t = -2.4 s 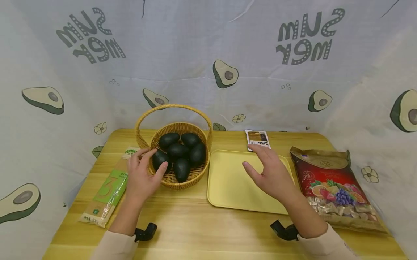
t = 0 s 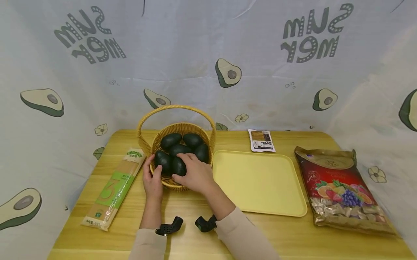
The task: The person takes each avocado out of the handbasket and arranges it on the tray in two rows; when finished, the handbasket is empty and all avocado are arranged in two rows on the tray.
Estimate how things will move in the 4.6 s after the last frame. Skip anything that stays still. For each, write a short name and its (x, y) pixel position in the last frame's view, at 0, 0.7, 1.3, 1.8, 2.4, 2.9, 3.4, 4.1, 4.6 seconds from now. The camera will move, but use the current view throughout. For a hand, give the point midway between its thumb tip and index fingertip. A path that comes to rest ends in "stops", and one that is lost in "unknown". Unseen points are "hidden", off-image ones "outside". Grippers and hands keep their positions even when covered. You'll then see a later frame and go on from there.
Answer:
dark green avocado: (179, 167) (190, 158) (213, 146) (232, 141) (226, 152) (221, 156) stops
right hand: (182, 165) (194, 158) (220, 146) (240, 140) (233, 149) (228, 153) stops

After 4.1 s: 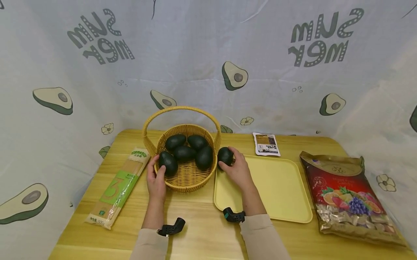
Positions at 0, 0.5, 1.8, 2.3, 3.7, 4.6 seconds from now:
dark green avocado: (225, 157) (228, 158) (232, 157) (235, 159) (228, 158) (229, 158)
right hand: (232, 155) (235, 155) (230, 146) (249, 153) (239, 155) (242, 151)

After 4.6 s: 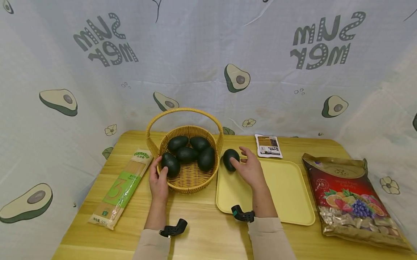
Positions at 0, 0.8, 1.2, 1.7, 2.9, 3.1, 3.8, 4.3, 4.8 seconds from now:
dark green avocado: (171, 165) (171, 165) (171, 165) (170, 162) (179, 160) (185, 158) (208, 158) (236, 149) (263, 154)
right hand: (244, 153) (220, 153) (185, 167) (175, 163) (184, 160) (190, 159) (215, 158) (245, 150) (273, 152)

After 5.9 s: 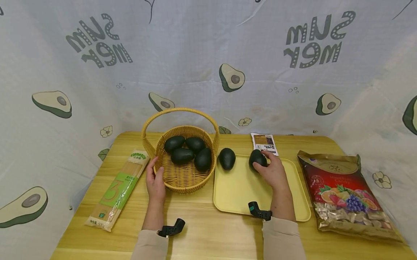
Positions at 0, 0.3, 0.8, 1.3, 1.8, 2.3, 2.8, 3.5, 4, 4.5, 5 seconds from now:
dark green avocado: (182, 156) (182, 156) (182, 156) (182, 156) (182, 156) (180, 155) (179, 156) (177, 154) (177, 152) (187, 159) (208, 162)
right hand: (267, 158) (266, 157) (267, 148) (219, 155) (190, 155) (180, 153) (180, 158) (180, 155) (181, 153) (192, 159) (212, 162)

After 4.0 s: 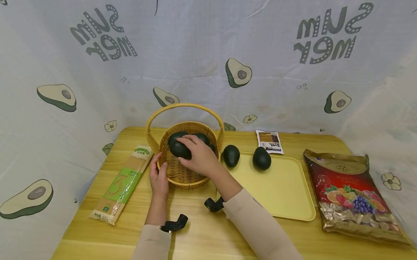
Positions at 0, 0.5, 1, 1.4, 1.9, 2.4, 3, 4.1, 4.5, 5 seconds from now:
dark green avocado: (181, 148) (192, 155) (212, 159) (230, 158) (267, 151) (293, 154) (293, 162) stops
right hand: (185, 150) (196, 156) (216, 159) (236, 158) (275, 148) (303, 151) (302, 158) (306, 157) (305, 153) (287, 147)

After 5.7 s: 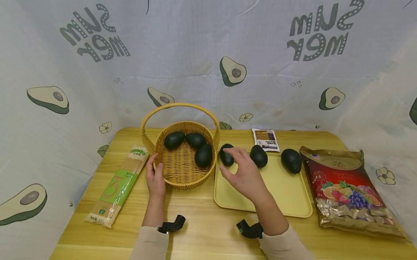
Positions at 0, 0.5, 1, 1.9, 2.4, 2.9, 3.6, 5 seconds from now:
dark green avocado: (203, 155) (203, 155) (201, 156) (187, 165) (186, 164) (184, 161) (191, 160) (226, 171)
right hand: (230, 160) (205, 166) (194, 155) (187, 164) (187, 165) (186, 165) (195, 162) (230, 166)

